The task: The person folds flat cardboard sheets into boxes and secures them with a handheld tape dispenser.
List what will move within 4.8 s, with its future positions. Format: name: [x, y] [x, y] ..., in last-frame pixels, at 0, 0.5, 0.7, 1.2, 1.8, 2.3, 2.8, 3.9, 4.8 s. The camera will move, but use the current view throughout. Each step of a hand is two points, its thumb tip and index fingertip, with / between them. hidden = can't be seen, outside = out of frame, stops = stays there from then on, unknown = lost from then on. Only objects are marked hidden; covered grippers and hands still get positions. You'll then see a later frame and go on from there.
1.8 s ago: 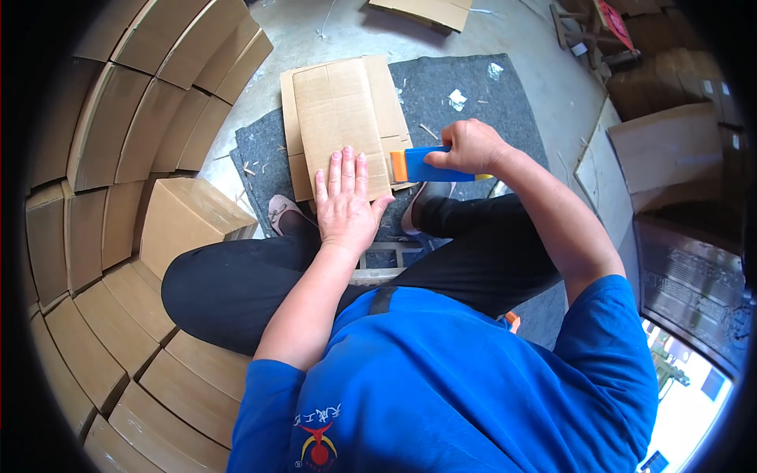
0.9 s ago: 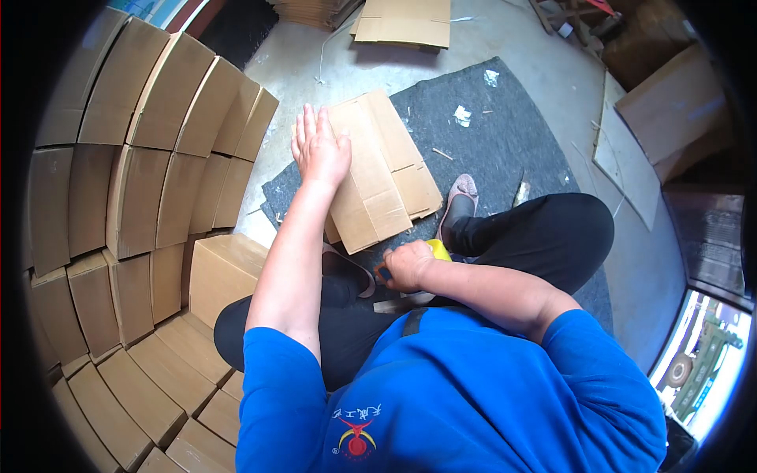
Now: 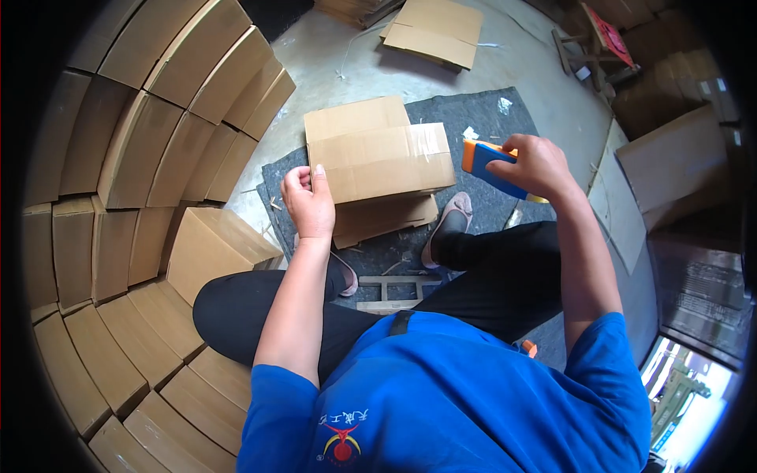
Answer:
brown cardboard box: [381, 163] [368, 168] [368, 168] [368, 168] [368, 168] [368, 168] [368, 168] [344, 180] [359, 178]
blue and orange tape dispenser: [499, 169] [439, 209] [429, 214] [411, 210] [401, 170] [366, 157] [337, 164] [335, 160] [351, 156]
left hand: [319, 168]/[308, 170] [355, 174]/[396, 189] [371, 187]/[393, 191] [353, 187]/[372, 189] [306, 168]/[311, 170] [293, 165]/[295, 166] [298, 169]/[300, 170] [311, 170]/[313, 168] [307, 159]/[305, 165]
right hand: [495, 169]/[511, 154] [459, 216]/[461, 187] [447, 216]/[453, 198] [429, 203]/[437, 196] [403, 161]/[432, 152] [353, 150]/[384, 136] [350, 149]/[358, 135] [316, 217]/[295, 193] [348, 159]/[357, 128]

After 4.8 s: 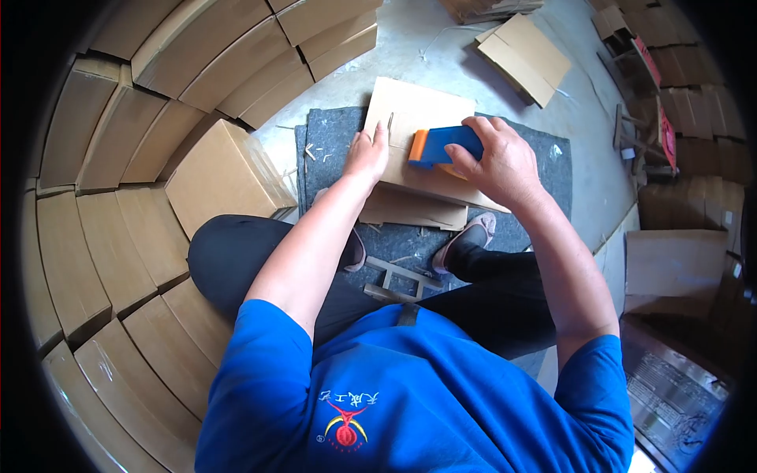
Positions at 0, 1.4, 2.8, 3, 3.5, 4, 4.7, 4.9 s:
brown cardboard box: [426, 166] [475, 172] [474, 170] [472, 165] [461, 163] [449, 160] [356, 81] [184, 178]
blue and orange tape dispenser: [452, 148] [544, 195] [538, 206] [532, 199] [526, 222] [510, 225] stops
left hand: [383, 125]/[370, 128] [438, 145]/[441, 116] [506, 197]/[518, 180] [508, 192]/[518, 179] [507, 210]/[519, 187] [479, 194]/[478, 170] [319, 202]/[204, 142] [297, 353]/[218, 366]
right hand: [454, 151]/[471, 125] [558, 197]/[554, 189] [518, 199]/[518, 189] [509, 194]/[514, 168] [519, 227]/[522, 215] [508, 178]/[512, 150] [493, 52]/[490, 67] [277, 11]/[270, 26]

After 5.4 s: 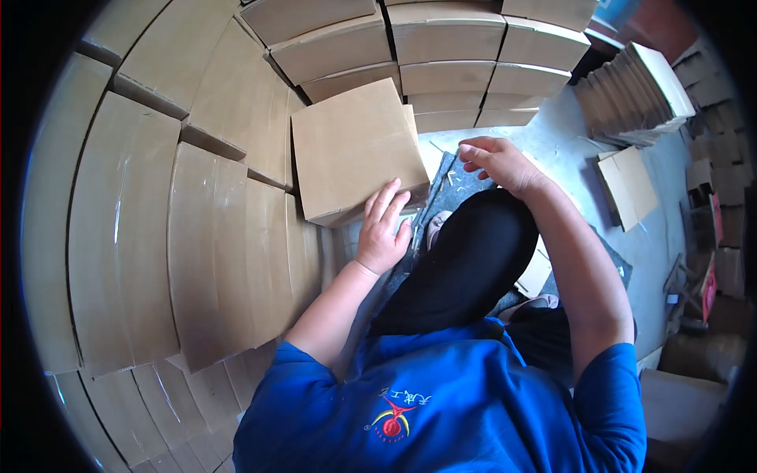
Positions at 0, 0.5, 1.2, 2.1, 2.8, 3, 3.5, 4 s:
brown cardboard box: [355, 148] [357, 140] [348, 127] stops
brown cardboard box blank: [535, 272] [535, 272] [535, 272] [535, 272] [535, 272] [535, 272] [563, 220] [583, 224]
left hand: [405, 221]/[406, 194] [408, 205]/[408, 179] [426, 171]/[422, 145] [410, 168]/[404, 153] [490, 137]/[495, 123] [549, 190]/[558, 177] [493, 210]/[477, 201] [542, 235]/[526, 234]
right hand: [461, 143]/[460, 145] [519, 164]/[512, 167] [502, 231]/[499, 232] [444, 179]/[436, 184] [481, 182]/[476, 186] [534, 232]/[536, 234] [548, 256]/[552, 257] [537, 248]/[533, 246]

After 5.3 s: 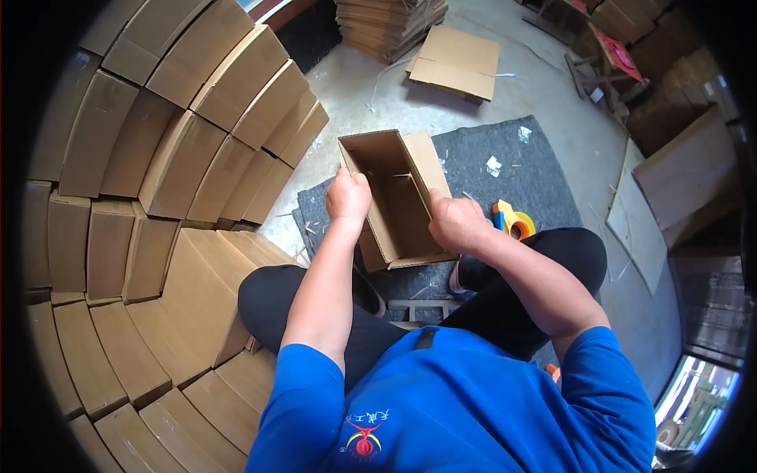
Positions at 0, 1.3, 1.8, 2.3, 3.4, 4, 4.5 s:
brown cardboard box blank: [390, 199] [402, 175] [410, 196] [408, 194] [402, 196] [405, 198] [404, 204]
left hand: [357, 174]/[352, 180] [424, 226]/[417, 205] [395, 167]/[387, 136] [405, 188]/[388, 150] [405, 176]/[397, 159] [399, 156]/[382, 135] [396, 155]/[378, 137]
right hand: [441, 218]/[437, 199] [446, 204]/[448, 179] [446, 206]/[447, 179] [447, 201]/[448, 175] [418, 216]/[424, 185] [418, 214]/[423, 185] [433, 261]/[418, 212]

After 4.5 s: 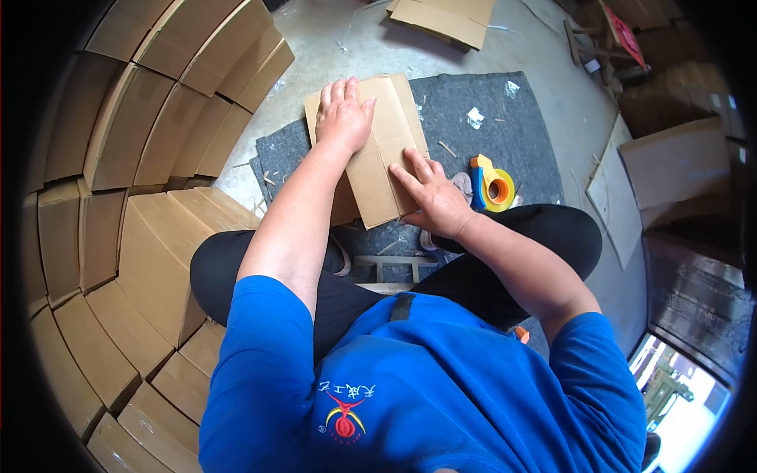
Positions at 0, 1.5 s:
left hand: [370, 98]/[350, 77] [369, 159]/[363, 143]
right hand: [407, 221]/[393, 166] [553, 142]/[552, 134]

